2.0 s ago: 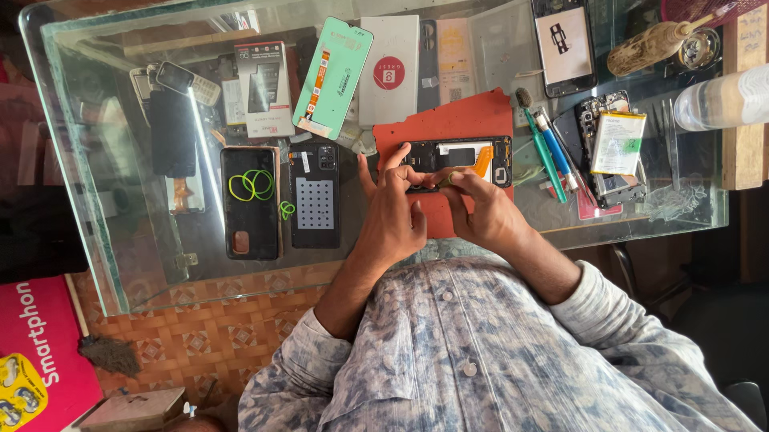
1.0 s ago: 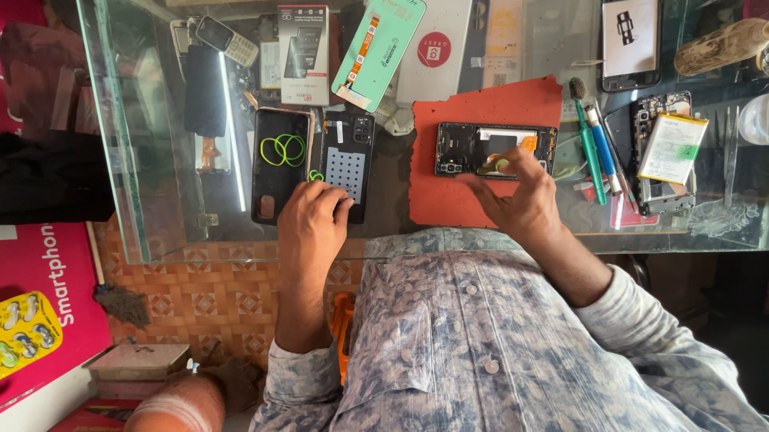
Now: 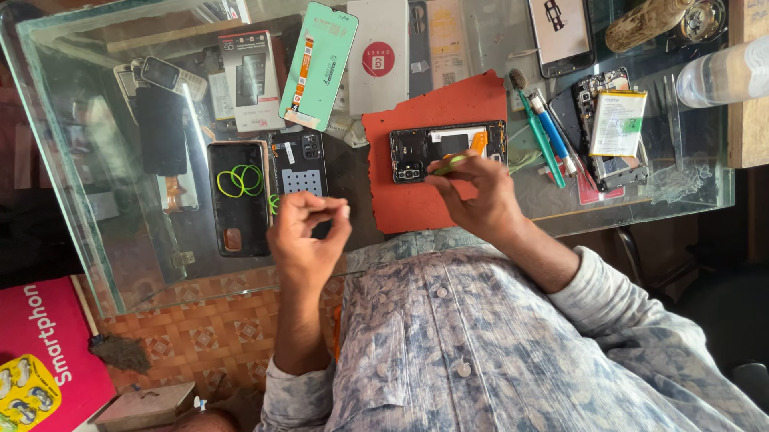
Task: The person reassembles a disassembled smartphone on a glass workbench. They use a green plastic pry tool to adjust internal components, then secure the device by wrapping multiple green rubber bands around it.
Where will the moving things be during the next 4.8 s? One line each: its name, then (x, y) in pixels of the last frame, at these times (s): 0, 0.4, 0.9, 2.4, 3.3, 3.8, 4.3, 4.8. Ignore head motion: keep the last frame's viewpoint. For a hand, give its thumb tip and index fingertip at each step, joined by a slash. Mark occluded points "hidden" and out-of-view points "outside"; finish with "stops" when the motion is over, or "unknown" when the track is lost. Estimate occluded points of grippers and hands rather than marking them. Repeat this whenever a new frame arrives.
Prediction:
green precision screwdriver: (449, 164) (488, 199) (473, 213) (411, 137) (406, 134) (396, 139) (392, 134) (390, 140)
left hand: (344, 209)/(323, 203) (425, 211)/(397, 204) (428, 215)/(398, 212) (380, 168)/(370, 141) (305, 215)/(297, 213) (312, 210)/(306, 213) (351, 205)/(341, 202) (396, 204)/(384, 197)
right hand: (436, 183)/(443, 175) (464, 203)/(524, 190) (451, 220)/(507, 211) (399, 150)/(412, 134) (386, 151)/(408, 130) (382, 148)/(399, 145) (393, 156)/(403, 138) (395, 146)/(403, 132)

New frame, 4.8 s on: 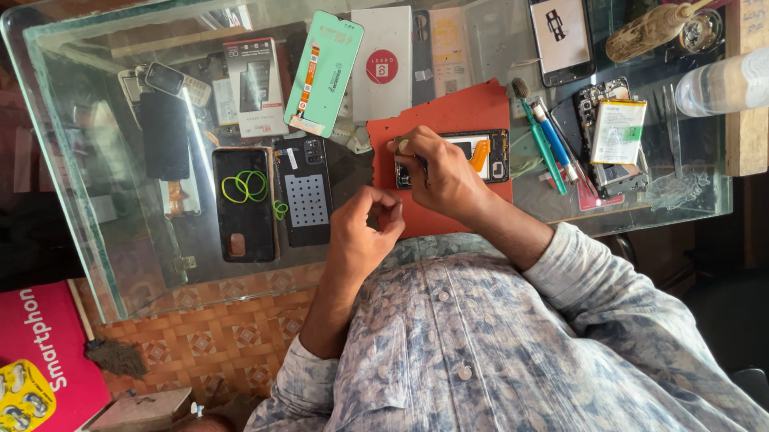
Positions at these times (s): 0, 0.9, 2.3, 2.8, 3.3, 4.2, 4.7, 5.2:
green precision screwdriver: (393, 146) (543, 175) (537, 171) (535, 174) (520, 211) (543, 122) (534, 124) (531, 121)
left hand: (398, 210)/(386, 203) (415, 183)/(412, 182) (417, 182)/(409, 183) (427, 183)/(409, 181) (465, 207)/(433, 196) (481, 144)/(507, 102) (473, 148)/(494, 116) outside
right hand: (398, 153)/(406, 139) (528, 185)/(565, 176) (506, 186)/(558, 173) (511, 178)/(553, 165) (494, 214)/(558, 210) (532, 135)/(566, 116) (505, 134)/(554, 118) (504, 121)/(557, 107)

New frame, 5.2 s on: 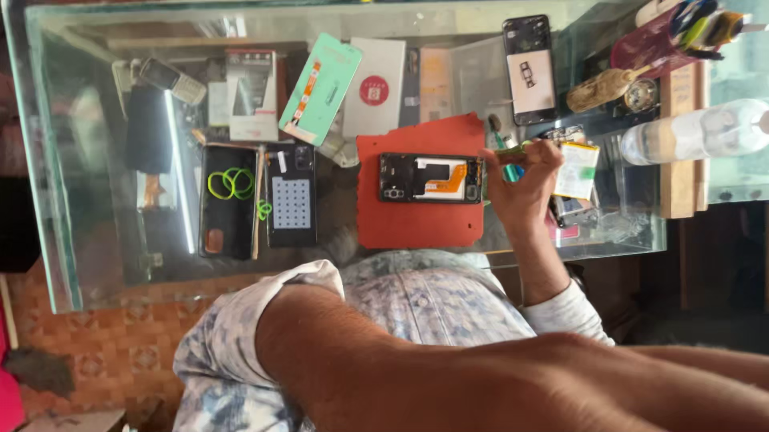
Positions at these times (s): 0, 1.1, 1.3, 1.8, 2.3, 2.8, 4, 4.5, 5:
green precision screwdriver: (509, 152) (507, 135) (498, 138) (518, 165) (523, 178) (519, 201) (452, 280) (443, 251) (500, 178)
left hand: (504, 358)/(551, 345) (452, 355)/(499, 326) (407, 201)/(435, 191) (275, 218)/(271, 213) (314, 215)/(310, 214) (346, 226)/(338, 221) (420, 251)/(396, 242) (414, 241)/(391, 233) (440, 197)/(457, 164)
right hand: (487, 152)/(531, 142) (494, 139)/(524, 128) (491, 160)/(509, 146) (499, 168)/(538, 164) (502, 184)/(548, 179) (492, 203)/(547, 196) (436, 271)/(455, 285) (429, 251)/(451, 256) (495, 180)/(520, 182)

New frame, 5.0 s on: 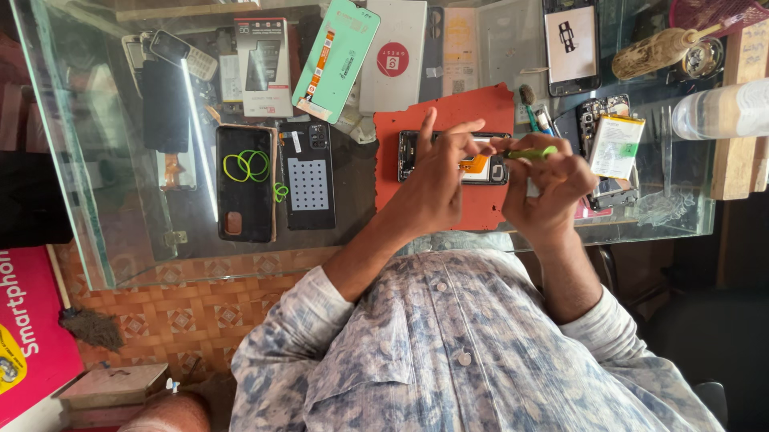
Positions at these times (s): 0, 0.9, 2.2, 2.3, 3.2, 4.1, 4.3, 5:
green precision screwdriver: (526, 154) (536, 135) (535, 129) (542, 129) (531, 135) (529, 150) (500, 217) (471, 245)
left hand: (456, 172)/(478, 137) (471, 168)/(493, 126) (280, 200)/(278, 194) (287, 208)/(284, 203) (302, 213)/(294, 208) (406, 214)/(377, 204) (422, 223)/(388, 212) (427, 229)/(392, 220)
right hand: (519, 155)/(550, 161) (528, 144)/(562, 135) (512, 148)/(561, 130) (522, 133)/(566, 123) (509, 137)/(553, 126) (508, 153)/(560, 144) (477, 215)/(540, 212) (446, 245)/(506, 250)

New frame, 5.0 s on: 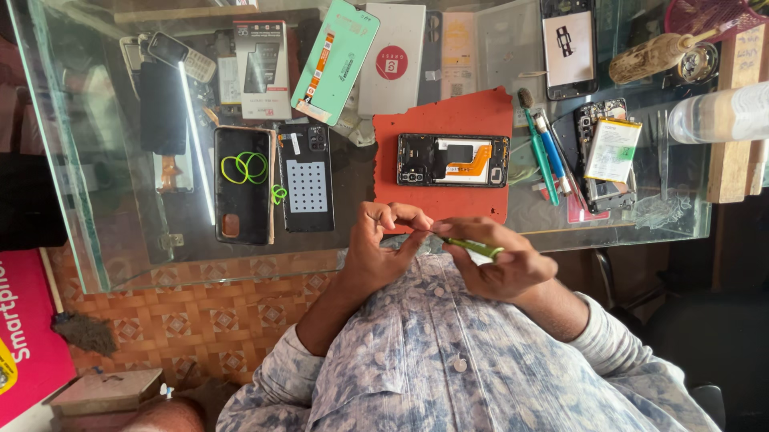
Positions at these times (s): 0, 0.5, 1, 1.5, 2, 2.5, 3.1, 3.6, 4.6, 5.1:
green precision screwdriver: (471, 246) (445, 244) (422, 167) (411, 174) (406, 171) (414, 178) (407, 177) (437, 167) (573, 147) (542, 169)
left hand: (426, 231)/(392, 222) (420, 223)/(391, 214) (389, 190)/(374, 169) (386, 194)/(373, 175) (408, 185)/(394, 129) (426, 185)/(390, 126) (405, 176)/(389, 133) (422, 182)/(390, 128) (427, 189)/(402, 124) (420, 191)/(405, 130)
right hand: (446, 246)/(506, 251) (443, 249)/(454, 251) (425, 177)/(438, 161) (415, 183)/(421, 166) (394, 189)/(413, 167) (394, 193)/(413, 178) (397, 191)/(416, 181) (423, 185)/(451, 160) (554, 151)/(609, 135) (534, 172)/(548, 157)

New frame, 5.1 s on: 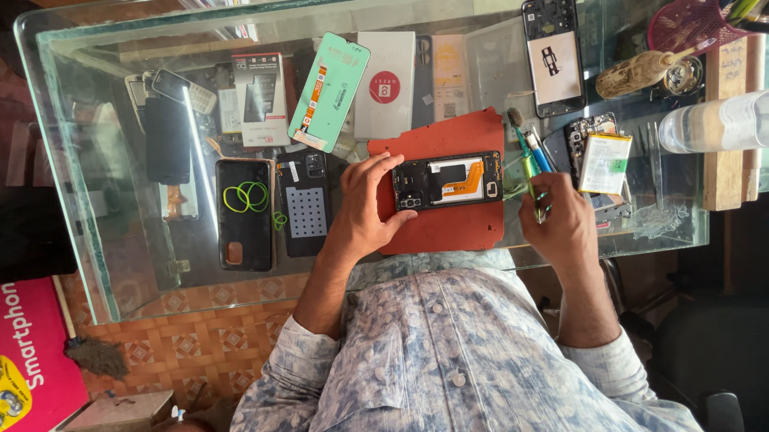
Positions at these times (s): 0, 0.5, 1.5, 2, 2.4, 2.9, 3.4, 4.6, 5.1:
opened smartphone with orange flex cable: (447, 181) (449, 181) (425, 194) (417, 204) (424, 201) (428, 199) (425, 199) (445, 190) (444, 195)
left hand: (415, 216)/(396, 161) (414, 216)/(412, 173) (404, 201)/(398, 174) (408, 188)/(402, 185) (413, 182)/(408, 179) (394, 175)/(415, 166) (390, 184)/(415, 165) (424, 224)/(421, 209) (417, 221)/(412, 211)
right hand: (526, 193)/(539, 179) (529, 208)/(530, 195) (459, 198)/(451, 183) (448, 210)/(443, 195) (452, 206)/(465, 184) (456, 204)/(454, 184) (458, 204)/(454, 185) (763, 88)/outside unknown

